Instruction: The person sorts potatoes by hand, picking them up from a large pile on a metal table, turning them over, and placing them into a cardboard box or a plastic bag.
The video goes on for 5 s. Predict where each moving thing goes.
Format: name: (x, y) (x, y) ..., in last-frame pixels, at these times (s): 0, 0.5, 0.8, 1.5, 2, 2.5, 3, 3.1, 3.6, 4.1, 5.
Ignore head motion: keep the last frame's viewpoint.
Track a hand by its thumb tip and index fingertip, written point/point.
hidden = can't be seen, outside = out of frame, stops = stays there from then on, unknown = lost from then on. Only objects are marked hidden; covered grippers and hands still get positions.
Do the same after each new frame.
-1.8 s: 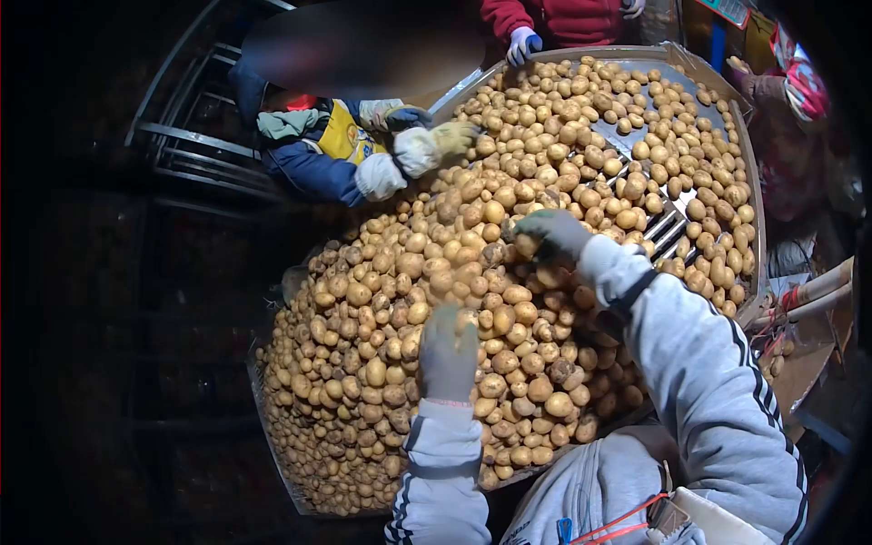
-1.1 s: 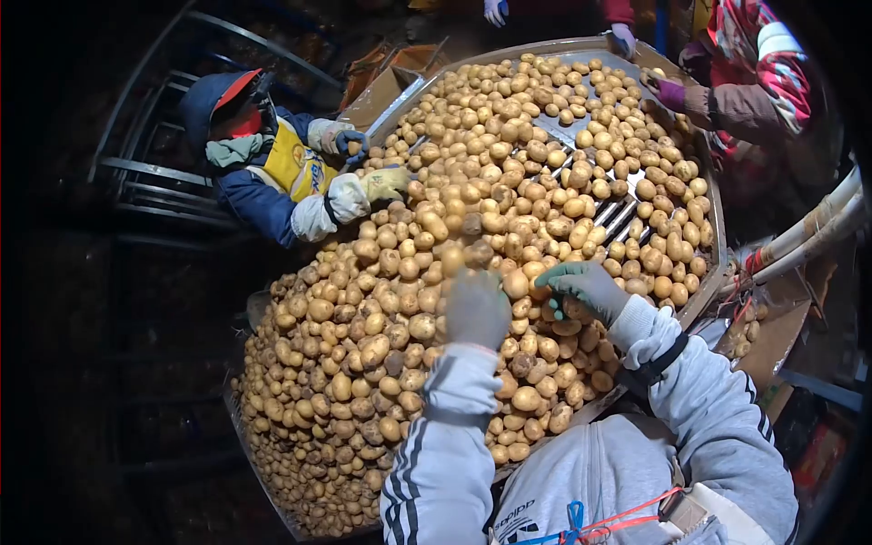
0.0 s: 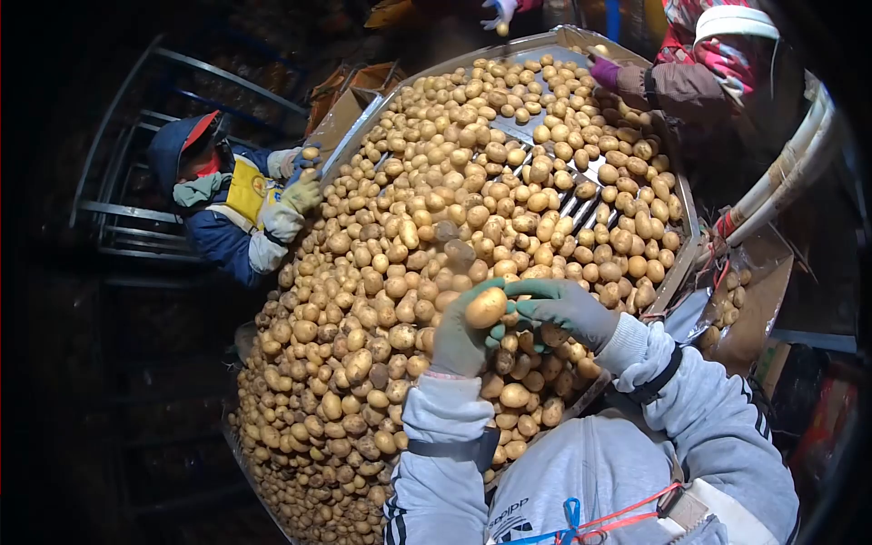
large oval yellow potato: (486, 308) (529, 344) (539, 346) (578, 366) (654, 372) hidden hidden hidden hidden hidden hidden
small brownish potato: (553, 334) (568, 364) (586, 380) (629, 400) (656, 412) (761, 375) (702, 371) (678, 368) (649, 320) (613, 273) (568, 334)
left hand: (475, 291)/(497, 282) (515, 319)/(532, 317) (527, 335)/(542, 315) (570, 387)/(569, 330) (535, 361)/(531, 325) (495, 347)/(484, 307) (500, 347)/(479, 311) (503, 350)/(476, 315) (542, 276)/(518, 237) (543, 251)/(536, 225) (530, 302)/(518, 294)
right hand: (522, 307)/(505, 294) (546, 327)/(539, 342) (575, 342)/(554, 338) (570, 393)/(584, 337) (659, 381)/(646, 363) (773, 345)/(768, 334) (707, 337)/(694, 335) (676, 338)/(663, 333) (551, 323)/(544, 302) (601, 251)/(592, 241) (533, 327)/(523, 300)

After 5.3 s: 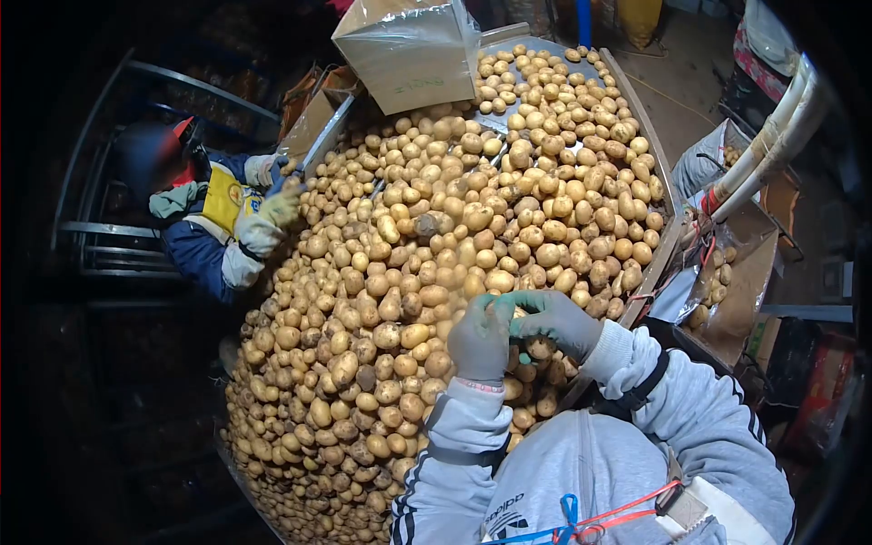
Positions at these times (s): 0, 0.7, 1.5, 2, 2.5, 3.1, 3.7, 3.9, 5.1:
small brownish potato: (540, 346) (540, 348) (543, 350) (552, 352) (552, 352) (559, 358) (561, 344) (570, 352) (573, 353)
dirt-spotted potato: (503, 303) (491, 321) hidden hidden (514, 334) (522, 329) (529, 325) (536, 334) hidden
left hand: (506, 301)/(495, 296) (495, 330)/(481, 304) (522, 329)/(507, 330) (529, 330)/(516, 313) (532, 339)/(515, 313) (538, 345)/(521, 346) (540, 340)/(514, 337) (551, 345)/(523, 350) (548, 338)/(535, 343)
right hand: (513, 328)/(496, 311) (510, 308)/(499, 333) (508, 303)/(506, 341) (512, 303)/(511, 348) (515, 320)/(507, 331) (520, 323)/(521, 345) (528, 297)/(528, 330) (529, 310)/(540, 345) (539, 311)/(534, 330)

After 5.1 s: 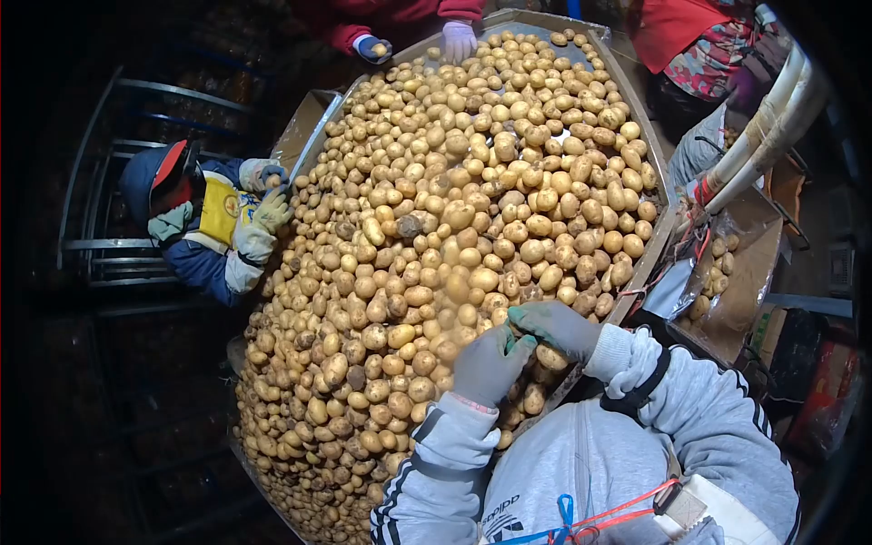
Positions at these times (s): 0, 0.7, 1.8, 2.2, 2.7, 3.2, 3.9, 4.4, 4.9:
small brownish potato: (552, 356) (561, 302) hidden hidden hidden hidden hidden hidden hidden
blotchy tan potato: hidden hidden (481, 321) (495, 353) hidden hidden hidden (491, 396) (492, 412)
left hand: (526, 340)/(515, 343) (443, 258)/(430, 245) (458, 306)/(484, 297) (476, 347)/(496, 338) (487, 408)/(462, 385) (485, 407)/(476, 407) (497, 422)/(481, 416) (499, 420)/(479, 409) (504, 425)/(484, 413)
right hand: (514, 314)/(512, 332) (535, 251)/(520, 274) (730, 277)/(724, 273) (490, 376)/(494, 335) (463, 378)/(467, 387) (463, 373)/(471, 384) (471, 396)/(472, 409) (485, 366)/(475, 389) (476, 391)/(481, 393)

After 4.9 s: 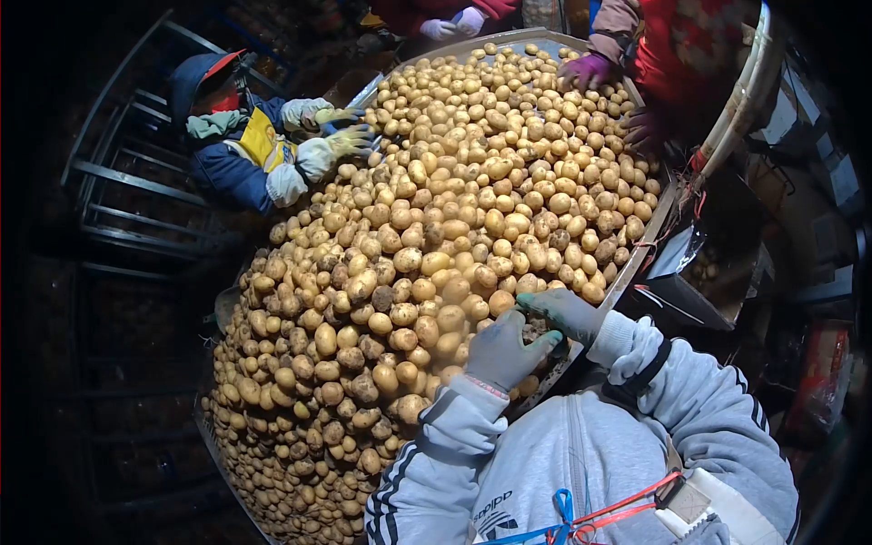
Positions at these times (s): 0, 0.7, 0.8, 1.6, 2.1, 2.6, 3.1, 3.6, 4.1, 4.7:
blotchy tan potato: (534, 328) (527, 303) hidden hidden hidden hidden hidden hidden hidden hidden
muddy potato: hidden hidden hidden hidden hidden hidden (514, 234) (530, 252) (546, 271) (554, 263)
left hand: (549, 339)/(525, 331) (536, 313)/(519, 312) (541, 313)/(524, 308) (394, 271)/(363, 247) (452, 208)/(428, 188) (477, 243)/(458, 229) (512, 230)/(500, 225) (556, 274)/(533, 285) (559, 275)/(539, 289) (560, 281)/(552, 287)
right hand: (521, 299)/(519, 314) (526, 274)/(518, 298) (523, 277)/(519, 295) (477, 238)/(471, 239) (511, 219)/(505, 217) (534, 221)/(525, 229) (537, 219)/(519, 237) (534, 253)/(528, 271) (535, 248)/(542, 268) (542, 241)/(543, 260)

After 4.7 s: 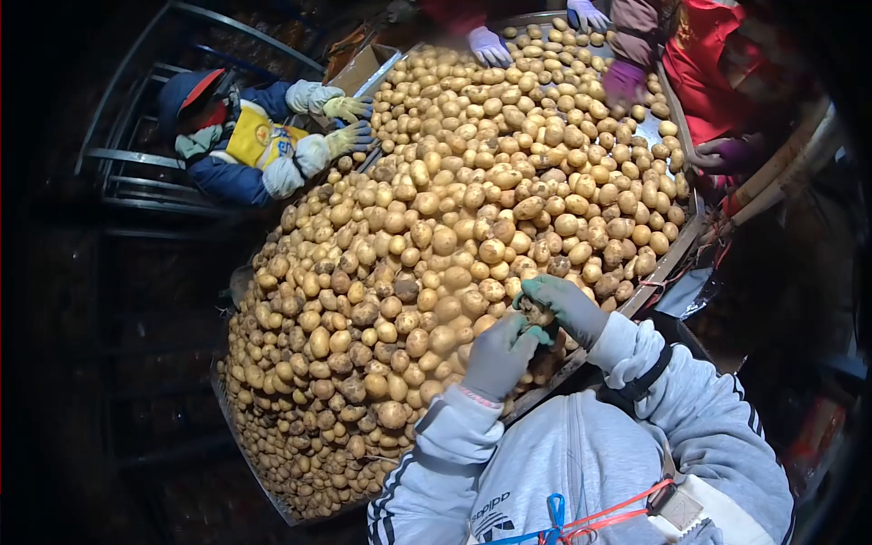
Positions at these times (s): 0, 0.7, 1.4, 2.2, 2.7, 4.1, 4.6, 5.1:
muddy potato: (535, 311) (562, 299) (587, 288) (624, 313) (728, 320) hidden hidden hidden
smooth yellow potato: hidden hidden (509, 237) (611, 281) (725, 293) hidden hidden hidden
left hand: (536, 332)/(530, 333) (563, 320)/(550, 327) (511, 235)/(503, 225) (478, 228)/(474, 221) (690, 281)/(688, 257) (474, 187)/(446, 169) (411, 192)/(403, 189) (423, 175)/(411, 168)
right hand: (525, 287)/(526, 303) (538, 289)/(539, 309) (567, 250)/(551, 264) (623, 260)/(598, 284) (745, 294)/(736, 290) (555, 247)/(537, 245) (550, 240)/(536, 244) (552, 236)/(536, 246)

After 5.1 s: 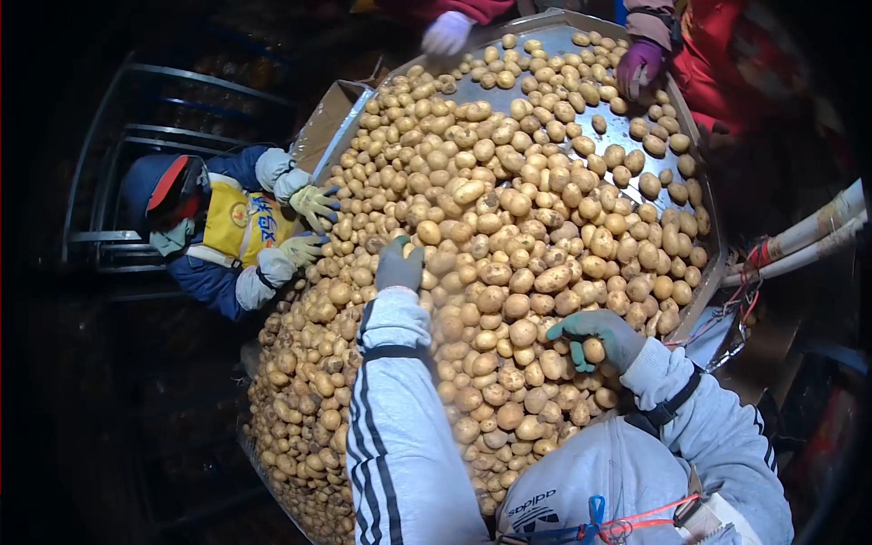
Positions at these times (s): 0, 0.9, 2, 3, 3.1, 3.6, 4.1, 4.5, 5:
small round potato: (593, 350) (610, 368) (639, 375) hidden hidden hidden hidden hidden hidden
round yellow potato: (410, 251) (540, 362) hidden hidden hidden hidden hidden hidden hidden
left hand: (419, 250)/(405, 240) (544, 348)/(553, 325) (530, 322)/(507, 290) (484, 409)/(427, 388) (480, 387)/(424, 362) (464, 266)/(414, 250) (423, 309)/(388, 288) (408, 426)/(374, 415) (416, 421)/(384, 407)
right hand: (572, 328)/(555, 338) (590, 325)/(564, 348) (653, 331)/(619, 333) (502, 433)/(484, 400) (505, 420)/(477, 385) (510, 368)/(481, 331) (479, 282)/(464, 260) (456, 226)/(454, 214) (426, 309)/(402, 281)

